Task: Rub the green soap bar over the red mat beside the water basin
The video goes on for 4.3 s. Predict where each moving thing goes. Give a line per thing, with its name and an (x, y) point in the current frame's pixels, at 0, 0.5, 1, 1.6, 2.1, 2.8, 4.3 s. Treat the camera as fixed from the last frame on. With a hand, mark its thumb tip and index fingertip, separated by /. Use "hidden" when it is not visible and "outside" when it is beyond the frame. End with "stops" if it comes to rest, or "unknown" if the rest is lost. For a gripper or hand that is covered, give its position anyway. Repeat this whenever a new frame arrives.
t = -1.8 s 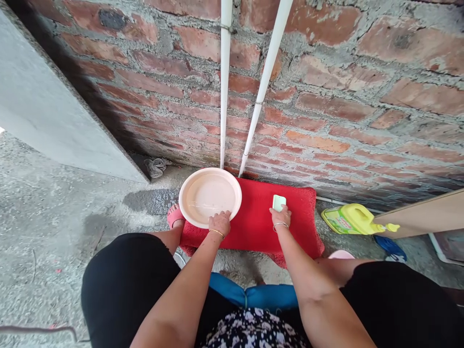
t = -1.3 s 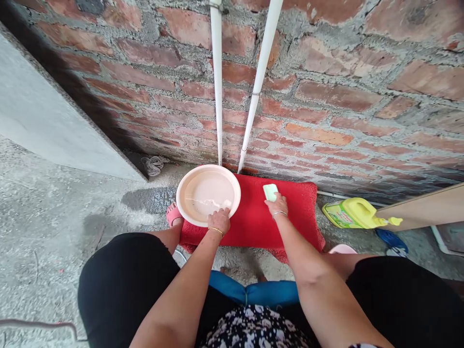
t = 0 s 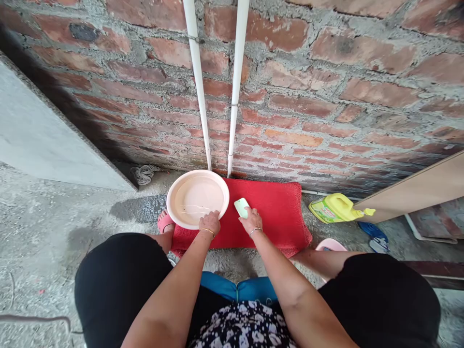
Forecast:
green soap bar: (242, 208) (254, 216) (278, 220) (264, 223) (243, 226) (248, 227) (273, 222)
right hand: (241, 218)/(245, 208) (252, 226)/(258, 216) (268, 226)/(278, 221) (260, 231)/(266, 221) (244, 239)/(247, 226) (248, 238)/(251, 225) (266, 231)/(274, 223)

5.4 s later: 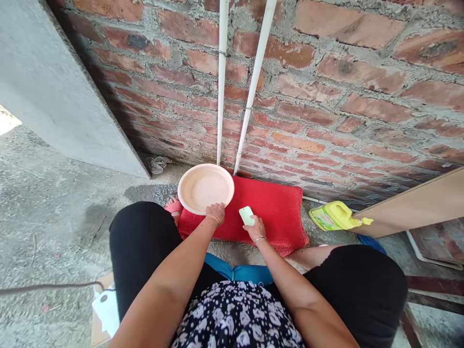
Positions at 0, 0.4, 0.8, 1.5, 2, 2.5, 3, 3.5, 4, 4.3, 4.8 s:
green soap bar: (247, 217) (267, 216) (250, 218) (251, 211) (243, 203) (279, 210) (266, 200) (239, 188) (264, 189) (249, 185) (251, 187)
right hand: (245, 226)/(251, 217) (260, 223)/(268, 219) (248, 227)/(253, 218) (248, 220)/(254, 212) (241, 212)/(246, 203) (270, 214)/(280, 210) (261, 206)/(268, 201) (237, 195)/(243, 188) (259, 195)/(268, 190) (246, 190)/(252, 184) (249, 194)/(256, 188)

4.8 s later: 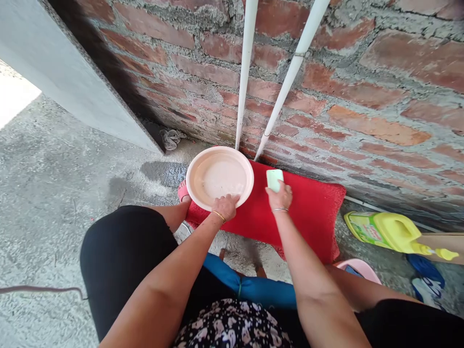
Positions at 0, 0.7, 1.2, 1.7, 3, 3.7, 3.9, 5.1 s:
green soap bar: (275, 181) (302, 195) (296, 200) (278, 180) (322, 226) (324, 236) (300, 216) (313, 224)
right hand: (270, 189)/(280, 182) (292, 201)/(305, 197) (287, 206)/(299, 201) (274, 188)/(283, 180) (308, 227)/(321, 226) (309, 236)/(322, 234) (293, 225)/(304, 218) (303, 229)/(314, 225)

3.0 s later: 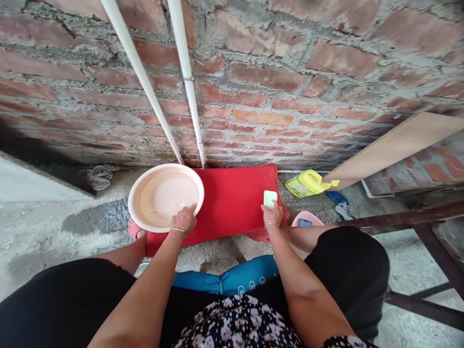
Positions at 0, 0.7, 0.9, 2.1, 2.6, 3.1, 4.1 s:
green soap bar: (270, 200) (273, 207) (252, 200) (264, 202) (211, 217) (248, 207) (212, 196)
right hand: (261, 205)/(270, 200) (264, 212)/(272, 206) (250, 209)/(256, 200) (259, 209)/(265, 202) (215, 227)/(216, 214) (245, 217)/(251, 208) (214, 206)/(216, 195)

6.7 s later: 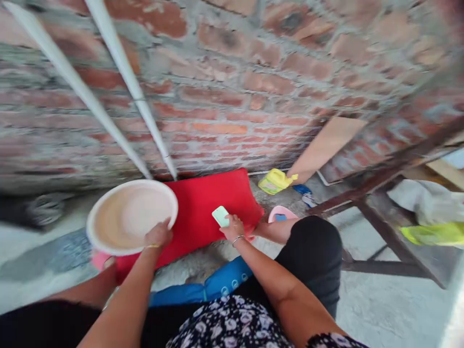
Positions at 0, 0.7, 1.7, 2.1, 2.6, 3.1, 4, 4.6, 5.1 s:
green soap bar: (221, 217) (214, 221) (183, 216) (233, 203) (187, 205) (216, 197) (201, 192) (235, 186) (182, 205)
right hand: (221, 231)/(225, 219) (211, 233)/(216, 223) (185, 226)/(187, 217) (227, 210)/(231, 205) (190, 216)/(193, 206) (212, 206)/(217, 199) (199, 201)/(204, 195) (228, 191)/(235, 189) (180, 214)/(184, 207)

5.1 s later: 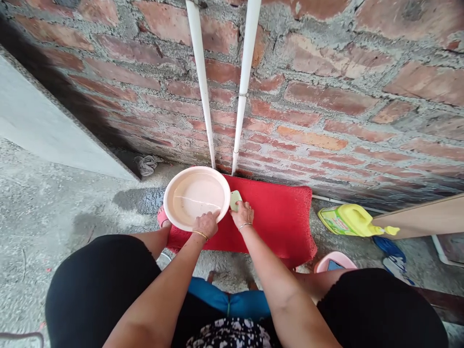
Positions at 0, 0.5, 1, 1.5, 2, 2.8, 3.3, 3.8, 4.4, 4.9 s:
green soap bar: (236, 201) (247, 193) (266, 191) (279, 197) (246, 185) (234, 200) (305, 220) (232, 216) (286, 225) (256, 224)
right hand: (232, 210)/(237, 203) (244, 202)/(249, 197) (263, 200)/(268, 194) (272, 204)/(280, 201) (244, 195)/(248, 189) (229, 209)/(234, 204) (295, 224)/(304, 224) (232, 228)/(235, 220) (276, 231)/(285, 229) (253, 236)/(257, 229)

